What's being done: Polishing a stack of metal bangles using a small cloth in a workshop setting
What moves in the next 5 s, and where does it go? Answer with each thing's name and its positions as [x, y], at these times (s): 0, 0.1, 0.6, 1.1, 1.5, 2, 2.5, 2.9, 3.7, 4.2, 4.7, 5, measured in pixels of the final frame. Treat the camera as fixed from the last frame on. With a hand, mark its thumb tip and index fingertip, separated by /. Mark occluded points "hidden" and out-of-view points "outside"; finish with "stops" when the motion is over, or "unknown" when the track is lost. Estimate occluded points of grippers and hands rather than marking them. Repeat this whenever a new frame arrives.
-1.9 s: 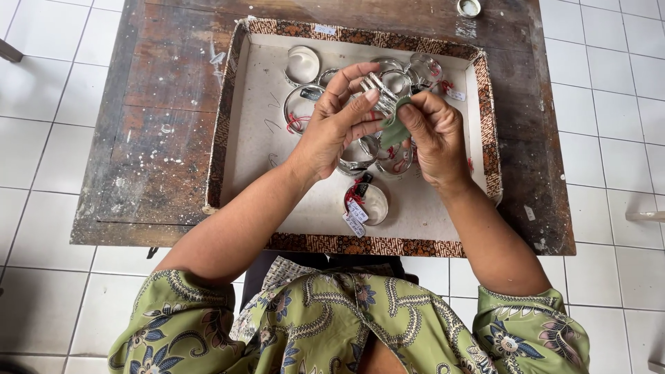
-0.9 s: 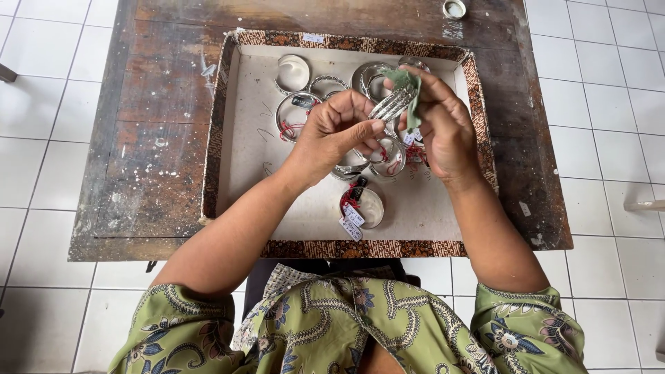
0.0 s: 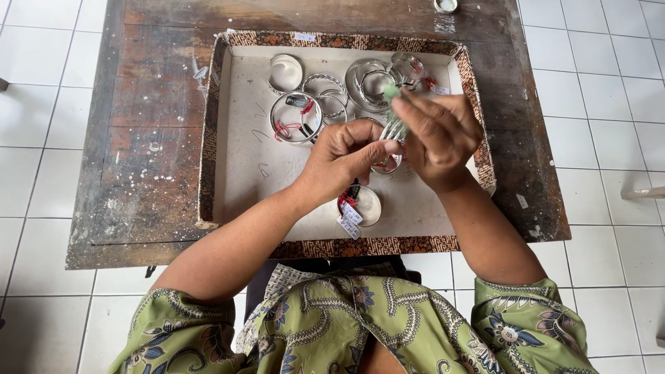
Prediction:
small green polishing cloth: [393, 96] [381, 105] [389, 111] [378, 108] [389, 100] [405, 94] [388, 90] [401, 92] [365, 141] [392, 119] [386, 119] [391, 115]
wide multi-strand silver bangle: [395, 127] [387, 131] [403, 132] [404, 126] [391, 124] [400, 111] [385, 120] [398, 110] [368, 99] [378, 103] [367, 108] [367, 112]
left hand: [398, 145]/[388, 161] [400, 144]/[385, 161] [406, 169]/[397, 166] [401, 160]/[399, 159] [390, 142]/[381, 158] [391, 135]/[390, 146] [384, 127]/[383, 146] [385, 133]/[387, 146] [356, 101]/[364, 68] [376, 126]/[387, 83] [376, 129]/[375, 71] [378, 135]/[378, 80]
right hand: [407, 113]/[389, 97] [395, 131]/[382, 117] [387, 119]/[388, 102] [386, 109]/[381, 102] [403, 114]/[393, 89] [412, 93]/[398, 88] [387, 106]/[375, 97] [401, 93]/[393, 88] [359, 141]/[362, 139] [378, 114]/[378, 132] [380, 118]/[376, 129] [387, 111]/[379, 113]

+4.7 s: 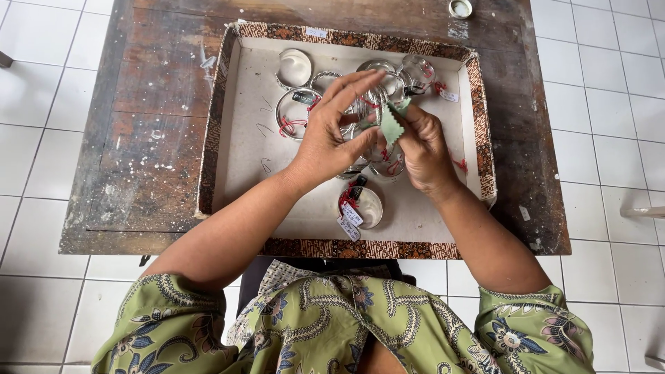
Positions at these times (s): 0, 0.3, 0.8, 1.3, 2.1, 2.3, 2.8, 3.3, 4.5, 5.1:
small green polishing cloth: [392, 121] [397, 117] [404, 102] [395, 117] [380, 126] [377, 130] [370, 137] [415, 106] [401, 100] [396, 110]
wide multi-strand silver bangle: [374, 108] [373, 112] [368, 98] [375, 99] [369, 94] [364, 101] [364, 97] [394, 91] [403, 112] [399, 124]
left hand: [381, 130]/[384, 71] [382, 136]/[387, 81] [379, 120]/[370, 62] [383, 124]/[371, 62] [367, 103]/[360, 67] [350, 89]/[355, 87] [356, 91]/[345, 60] [371, 94]/[373, 93] [400, 136]/[401, 138] [406, 150]/[403, 150]
right hand: [386, 119]/[382, 130] [393, 113]/[386, 115] [403, 106]/[405, 100] [393, 114]/[386, 102] [378, 121]/[376, 126] [371, 131]/[369, 129] [369, 128]/[374, 122] [411, 102]/[408, 80] [395, 106]/[402, 101] [389, 107]/[400, 97]

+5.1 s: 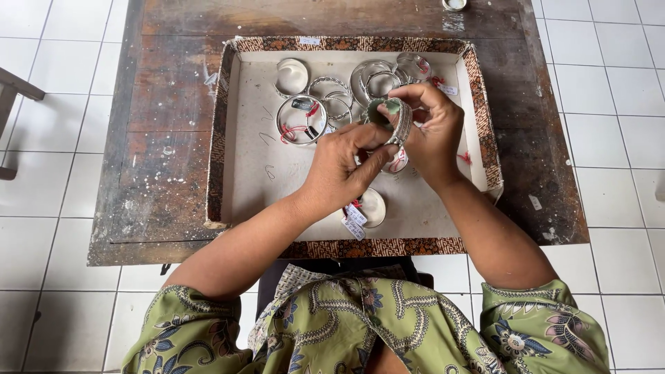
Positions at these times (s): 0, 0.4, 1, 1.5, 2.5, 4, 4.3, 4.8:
small green polishing cloth: [387, 109] [379, 110] [394, 110] [383, 108] [406, 91] [363, 139] [364, 135] [381, 113]
wide multi-strand silver bangle: [390, 123] [388, 124] [398, 127] [394, 124] [344, 76] [353, 108] [350, 104] [357, 103]
left hand: [396, 147]/[394, 147] [386, 137]/[388, 142] [398, 163]/[400, 161] [395, 156]/[397, 154] [337, 90]/[343, 86] [352, 102]/[356, 74] [347, 95]/[350, 72] [370, 117]/[358, 76]
right hand: [379, 107]/[390, 96] [400, 107]/[389, 103] [380, 112]/[395, 102] [382, 106]/[402, 101] [410, 83]/[412, 80] [368, 133]/[378, 130] [367, 127]/[375, 117] [378, 113]/[378, 115]

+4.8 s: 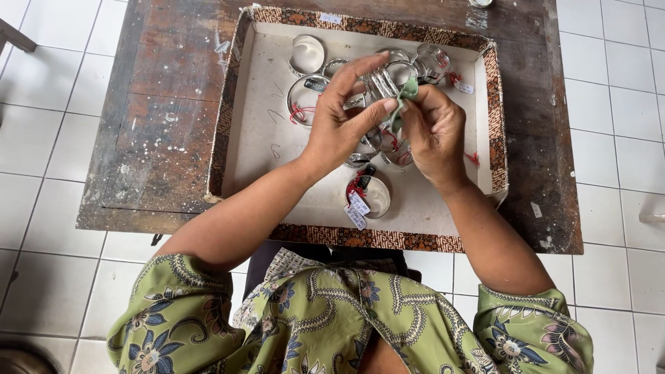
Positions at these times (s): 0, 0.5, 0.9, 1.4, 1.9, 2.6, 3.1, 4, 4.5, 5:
small green polishing cloth: [403, 102] [458, 79] [464, 61] [470, 67] [455, 72] [396, 122] [419, 113] [424, 115] [424, 107] [411, 97]
wide multi-strand silver bangle: [381, 87] [451, 44] [483, 30] [484, 39] [472, 41] [445, 73] [431, 89] [442, 85] [438, 83] [405, 93]
large thin silver bangle: [394, 74] [394, 74] [394, 74] [394, 74] [394, 74] [371, 33] [347, 58] [334, 55] stops
small twisted silver bangle: [401, 80] [401, 80] [401, 80] [401, 80] [401, 80] [401, 80] [401, 80] [401, 80] [387, 77] [352, 44]
left hand: [394, 104]/[387, 58] [334, 38]/[336, 16] [365, 95]/[369, 95] [379, 95]/[385, 89] [375, 98]/[391, 88] [354, 45]/[355, 51] [349, 71]/[344, 79] [395, 100]/[393, 98] [378, 64]/[382, 64] [341, 33]/[339, 51]
right hand: [401, 101]/[399, 104] [465, 75]/[459, 76] [463, 68]/[474, 65] [474, 62]/[483, 78] [461, 66]/[474, 72] [392, 113]/[392, 110] [426, 106]/[422, 101] [433, 107]/[430, 99] [431, 101]/[433, 91] [412, 91]/[411, 76]

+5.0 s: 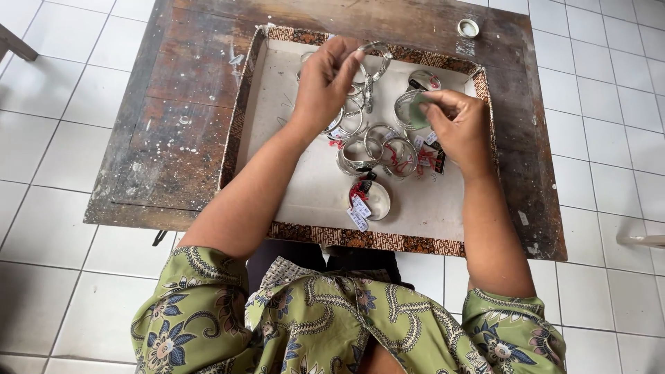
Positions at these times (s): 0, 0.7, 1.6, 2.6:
small green polishing cloth: [419, 111] [398, 109] [407, 95] [425, 95]
wide multi-strand silver bangle: [414, 108] [409, 70] hidden hidden
left hand: [362, 52]/[358, 67] [357, 48]/[368, 46] [399, 88]/[398, 92] [422, 108]/[417, 123]
right hand: [420, 106]/[419, 94] [399, 100]/[399, 100] [409, 95]/[406, 70] [431, 87]/[428, 72]

